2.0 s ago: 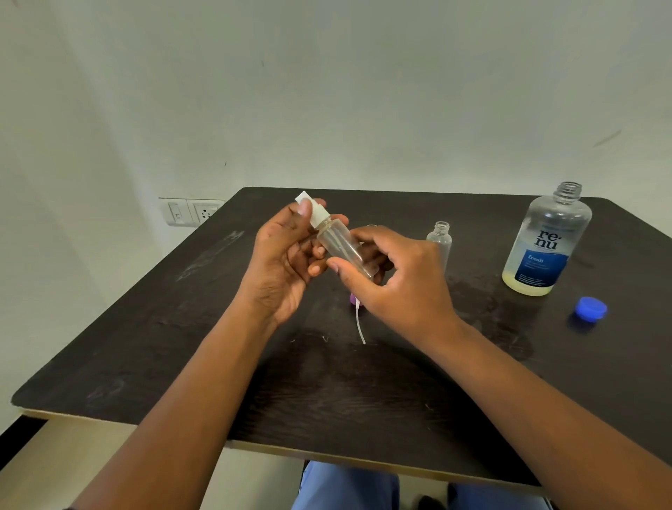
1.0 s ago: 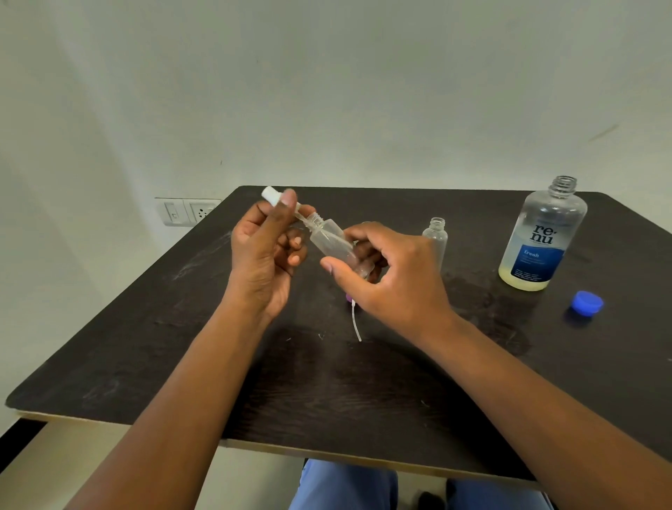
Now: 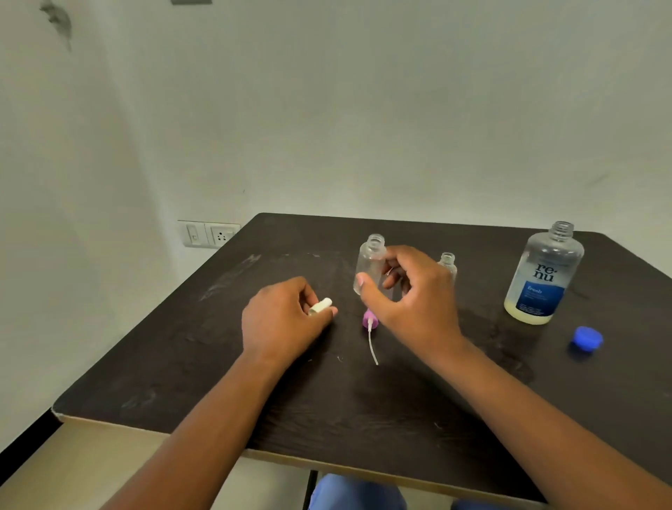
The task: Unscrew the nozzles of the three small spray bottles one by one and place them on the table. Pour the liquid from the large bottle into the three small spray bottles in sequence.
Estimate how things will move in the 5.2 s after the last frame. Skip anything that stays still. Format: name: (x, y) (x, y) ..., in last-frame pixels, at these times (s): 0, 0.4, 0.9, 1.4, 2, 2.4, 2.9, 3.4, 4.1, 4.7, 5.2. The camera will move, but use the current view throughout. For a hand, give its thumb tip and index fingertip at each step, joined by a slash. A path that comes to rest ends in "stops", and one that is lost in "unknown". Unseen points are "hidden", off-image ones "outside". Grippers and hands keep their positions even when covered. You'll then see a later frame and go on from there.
small clear spray bottle: (371, 265) (328, 271) (335, 274) stops
small clear spray bottle: (446, 269) (446, 269) (446, 269) (446, 269) (446, 269) (446, 269) (446, 269) (446, 269) (454, 277) (469, 278) (489, 284)
large renu bottle with blue label: (544, 276) (544, 276) (544, 276) (544, 276) (544, 276) (544, 276) (544, 276) (544, 276) (549, 274) (551, 274) (546, 261)
left hand: (334, 304)/(311, 306) (330, 300)/(307, 306) (323, 307)/(309, 305) (327, 301)/(312, 295) (328, 300)/(309, 296) (326, 291)/(307, 288) (441, 263)/(438, 266) (477, 252)/(433, 236) (461, 274)/(443, 268) (481, 276)/(459, 259) (505, 284)/(481, 260)
right hand: (361, 274)/(375, 261) (321, 273)/(338, 255) (326, 276)/(345, 265) (323, 276)/(346, 261) (353, 267)/(370, 246) (398, 274)/(413, 256) (524, 232)/(549, 209) (538, 244)/(574, 220) (530, 256)/(558, 242) (532, 254)/(559, 243) (511, 263)/(552, 229)

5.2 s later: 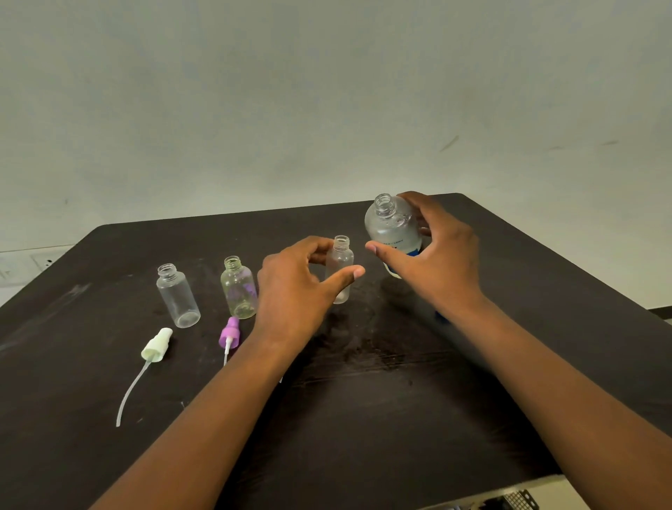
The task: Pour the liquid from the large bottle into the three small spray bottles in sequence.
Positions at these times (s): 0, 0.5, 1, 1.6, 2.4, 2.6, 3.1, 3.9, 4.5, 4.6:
small clear spray bottle: (339, 270) (347, 276) (352, 279) stops
left hand: (362, 264)/(339, 242) (365, 263)/(348, 245) (369, 269)/(350, 247) (371, 266)/(352, 248) (366, 268)/(349, 251) stops
right hand: (365, 241)/(400, 198) (365, 253)/(395, 197) (366, 258)/(385, 198) (367, 260)/(377, 203) (367, 260)/(378, 202) (370, 259)/(378, 203) (373, 259)/(378, 204) (378, 258)/(378, 203) stops

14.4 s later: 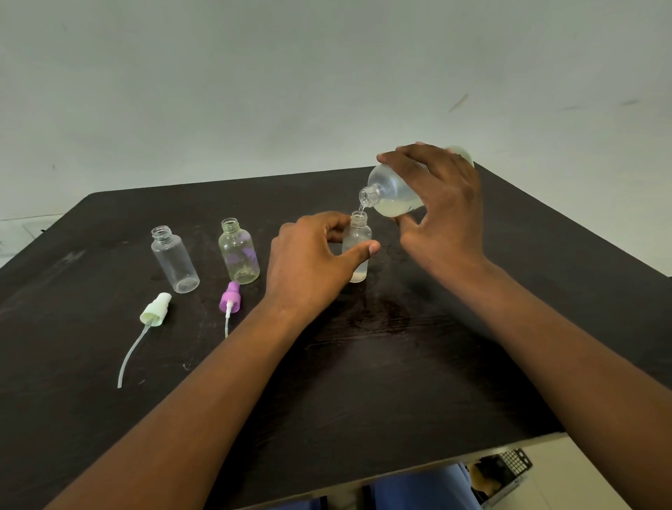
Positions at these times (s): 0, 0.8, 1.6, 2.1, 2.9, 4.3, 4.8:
large renu bottle with blue label: (411, 183) (411, 182) (412, 182) (412, 182) (412, 181) (399, 193) (399, 190)
left hand: (377, 237)/(354, 216) (378, 236)/(357, 219) (378, 238)/(357, 219) (378, 238)/(357, 217) (379, 237)/(360, 220) (373, 217)/(344, 191) (250, 184)/(232, 215)
right hand: (408, 212)/(392, 158) (410, 211)/(394, 155) (409, 212)/(394, 155) (409, 211)/(394, 154) (410, 210)/(395, 154) (367, 212)/(398, 158) (368, 208)/(400, 153)

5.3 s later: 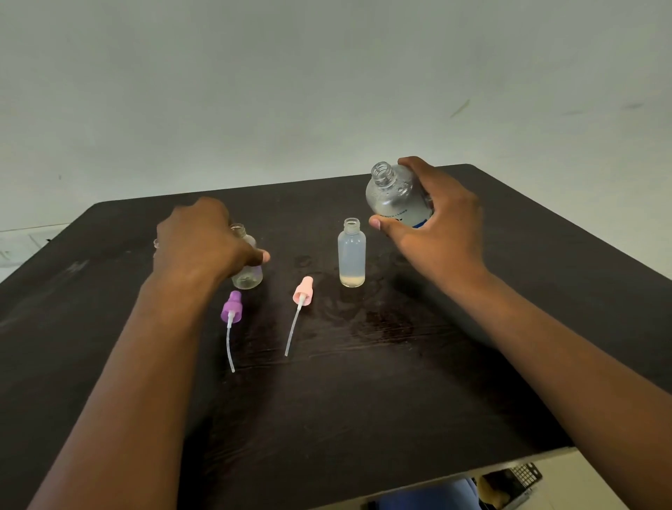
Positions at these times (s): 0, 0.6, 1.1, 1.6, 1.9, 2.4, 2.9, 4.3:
large renu bottle with blue label: (400, 198) (404, 196) (405, 196) (406, 195) (406, 195) (402, 192) (403, 189) (403, 180)
small yellowish bottle with purple patch: (245, 259) (308, 199) (327, 212) (358, 247) (361, 249) (354, 245) (348, 246) (359, 249)
left hand: (268, 252)/(236, 244) (313, 164)/(301, 169) (344, 202)/(313, 188) (368, 237)/(357, 217) (374, 241)/(360, 219) (371, 232)/(353, 214) (374, 232)/(355, 211) (381, 243)/(356, 218)
right hand: (368, 218)/(401, 162) (373, 215)/(408, 159) (372, 215)/(408, 159) (375, 216)/(407, 159) (376, 219)/(407, 156) (374, 221)/(400, 155) (375, 217)/(401, 148) (389, 210)/(397, 149)

